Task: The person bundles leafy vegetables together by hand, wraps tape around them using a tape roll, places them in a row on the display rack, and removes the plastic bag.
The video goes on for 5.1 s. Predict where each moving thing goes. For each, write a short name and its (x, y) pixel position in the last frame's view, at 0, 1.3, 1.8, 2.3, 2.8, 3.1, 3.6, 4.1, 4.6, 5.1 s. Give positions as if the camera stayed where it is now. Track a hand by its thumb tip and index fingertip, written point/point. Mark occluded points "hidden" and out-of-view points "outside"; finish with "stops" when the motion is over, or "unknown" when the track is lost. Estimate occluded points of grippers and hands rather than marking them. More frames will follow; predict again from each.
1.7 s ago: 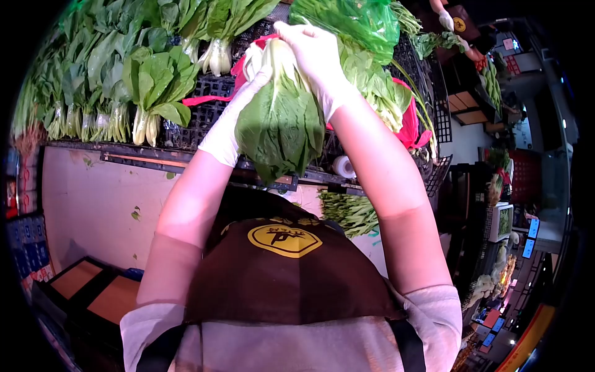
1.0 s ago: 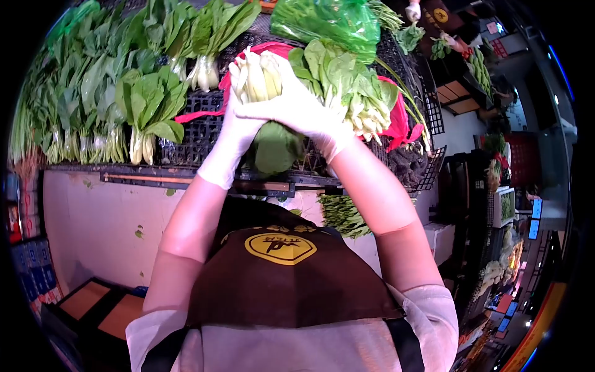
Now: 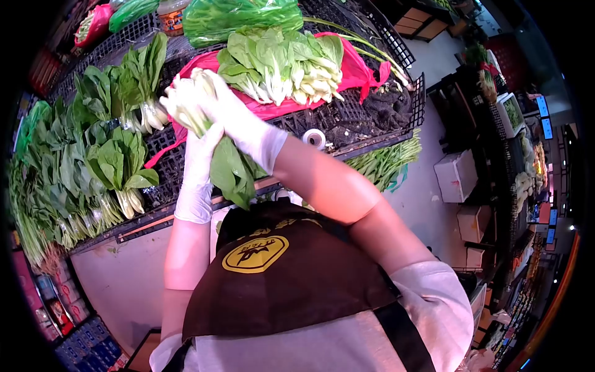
bok choy bunch: (214, 135) (193, 136) (193, 130) (210, 134) (177, 142) (192, 130) (204, 115) (192, 121) (198, 86) (188, 96)
tape roll: (314, 140) hidden hidden hidden (311, 141) (306, 133) (305, 70) (265, 78) (262, 46) (227, 63)
left hand: (217, 121)/(210, 102) (210, 136)/(191, 103) (208, 130)/(198, 104) (188, 118)/(210, 92) (145, 129)/(162, 98) (173, 123)/(186, 90) (177, 125)/(222, 68) (141, 108)/(207, 54) (207, 59)/(211, 38) (190, 72)/(191, 58)
right hand: (182, 101)/(198, 78) (172, 78)/(168, 52) (179, 71)/(166, 57) (169, 81)/(171, 70) (302, 140)/(305, 133) (305, 133)/(304, 122) (307, 61)/(305, 31) (256, 83)/(240, 40) (214, 56)/(225, 38) (232, 86)/(165, 35)

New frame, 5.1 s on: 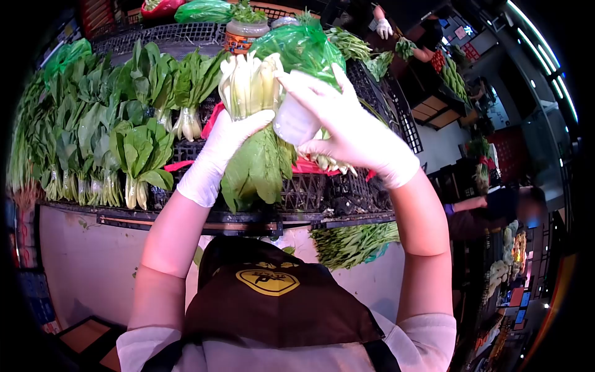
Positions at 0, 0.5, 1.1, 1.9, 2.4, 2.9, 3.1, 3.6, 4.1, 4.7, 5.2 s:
bok choy bunch: (255, 130) (250, 182) (221, 178) (288, 147) (273, 158) (246, 154) (283, 170) (256, 155) (276, 160) (194, 147) (161, 147)
tape roll: (297, 119) (294, 83) (278, 167) (313, 150) (308, 175) (281, 167) (305, 169) (294, 164) (310, 131) (318, 140) (354, 190)
left hand: (269, 112)/(267, 98) (273, 199)/(265, 178) (260, 167)/(261, 153) (292, 139)/(289, 122) (270, 181)/(276, 136) (248, 165)/(248, 141) (285, 171)/(269, 143) (280, 138)/(279, 118) (288, 184)/(301, 137) (226, 168)/(245, 154) (163, 183)/(162, 183)
right hand: (303, 143)/(280, 78) (298, 84)/(284, 64) (293, 190)/(275, 143) (311, 148)/(310, 136) (300, 172)/(294, 137) (277, 169)/(271, 153) (285, 149)/(290, 119) (294, 175)/(283, 145) (300, 141)/(303, 107) (309, 138)/(324, 117) (354, 186)/(359, 171)

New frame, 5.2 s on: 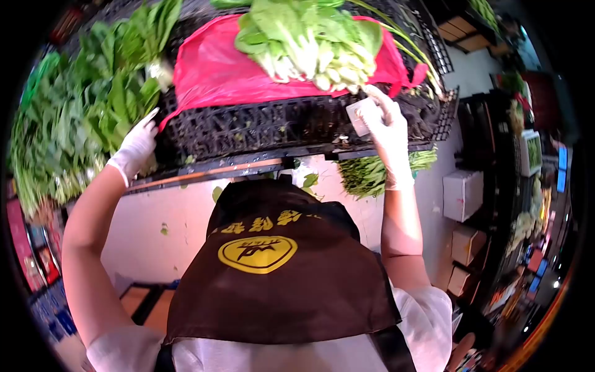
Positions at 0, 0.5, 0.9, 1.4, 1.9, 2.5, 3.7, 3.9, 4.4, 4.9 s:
bok choy bunch: (135, 112) (144, 102) (158, 121) (158, 121) (154, 118) (145, 118) (141, 123) stops
tape roll: (364, 116) (356, 124) (338, 132) stops
bok choy bunch: hidden hidden hidden hidden hidden hidden (230, 70) (205, 90) (192, 80) (244, 78)
left hand: (146, 147)/(146, 146) (169, 144)/(174, 142) (277, 134)/(275, 123) (140, 181)/(136, 175) (160, 151)/(135, 137) (152, 134)/(142, 131) (255, 48)/(262, 44) (222, 65)/(231, 68) (216, 56)/(223, 52) (253, 39)/(267, 23)
right hand: (362, 112)/(368, 92) (354, 122)/(359, 109) (377, 42)/(374, 36) (317, 32)/(324, 32) (339, 20)/(340, 20) (387, 173)/(385, 178) (291, 20)/outside (331, 66)/(312, 50) outside (249, 23)/(240, 9)

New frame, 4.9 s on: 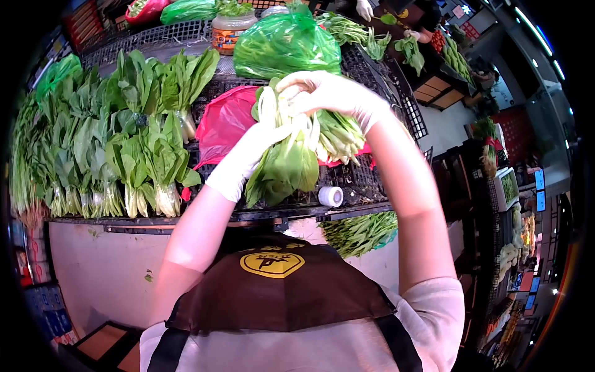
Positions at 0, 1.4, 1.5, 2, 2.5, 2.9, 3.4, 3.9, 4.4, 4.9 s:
bok choy bunch: (279, 149) (264, 167) (263, 168) (219, 170) (214, 175) (253, 134) (260, 164) (208, 172) (212, 173) (196, 185)
single broad bok choy head: hidden hidden hidden hidden hidden hidden hidden (292, 111) (254, 116) (250, 118)
left hand: (292, 122)/(297, 108) (263, 140)/(271, 135) (266, 141)/(270, 137) (221, 147)/(222, 149) (223, 160)/(222, 151) (274, 143)/(267, 101) (257, 142)/(270, 129) (201, 154)/(208, 138) (201, 155)/(210, 139) (192, 176)/(193, 152)
right hand: (291, 109)/(279, 92) (262, 127)/(263, 109) (261, 122)/(259, 110) (289, 144)/(299, 135) (287, 132)/(296, 123) (316, 117)/(302, 107) (249, 123)/(252, 109) (297, 140)/(313, 120) (255, 150)/(276, 133) (291, 126)/(298, 129)

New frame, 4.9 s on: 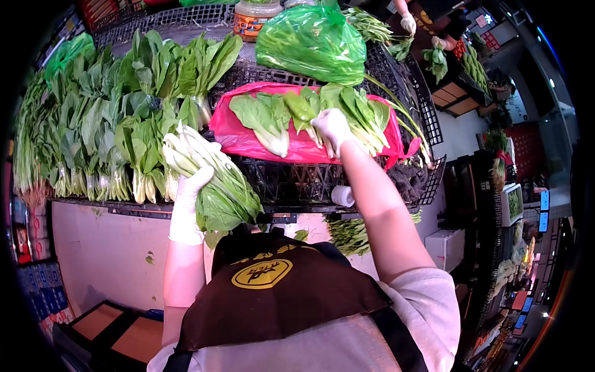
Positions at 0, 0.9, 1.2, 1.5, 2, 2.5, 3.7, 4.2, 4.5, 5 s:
bok choy bunch: (212, 179) (255, 159) (260, 163) (240, 172) (265, 162) (278, 160) (276, 144) (248, 156) (255, 155) (257, 127)
loose green leaf: (300, 107) (365, 227) (321, 240) stops
left hand: (209, 170)/(210, 142) (257, 150)/(261, 132) (263, 154)/(264, 134) (241, 164)/(243, 140) (278, 167)/(276, 121) (291, 169)/(279, 127) (285, 144)/(265, 106) (256, 141)/(253, 120) (262, 141)/(262, 120) (276, 126)/(275, 104)
right hand: (311, 122)/(317, 125) (357, 250)/(357, 242) (364, 181)/(363, 181) (315, 136)/(321, 133) (339, 140)/(342, 134) (292, 126)/(283, 113) (256, 160)/(270, 101) (375, 135)/(387, 132) (403, 117)/(402, 116) (359, 135)/(352, 130)

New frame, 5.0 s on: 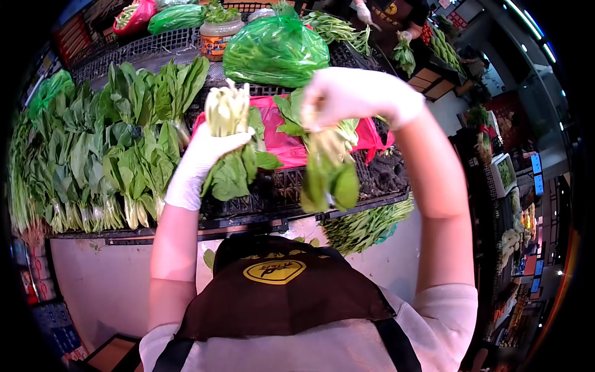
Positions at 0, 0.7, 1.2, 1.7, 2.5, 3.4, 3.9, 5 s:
bok choy bunch: (229, 139) (243, 165) (241, 166) (239, 169) (232, 156) (241, 171) (236, 164) (251, 168)
left hand: (246, 135)/(243, 115) (234, 139)/(253, 135) (223, 139)/(248, 133) (229, 139)/(243, 134) (234, 152)/(244, 120) (242, 170)/(234, 143) (227, 157)/(236, 138) (241, 132)/(260, 130)
right hand: (320, 129)/(314, 125) (231, 108)/(233, 104) (233, 114)/(231, 105) (256, 131)/(252, 108) (389, 54)/(385, 53) (220, 120)/(220, 119) (350, 137)/(358, 138) (233, 98)/(247, 104)

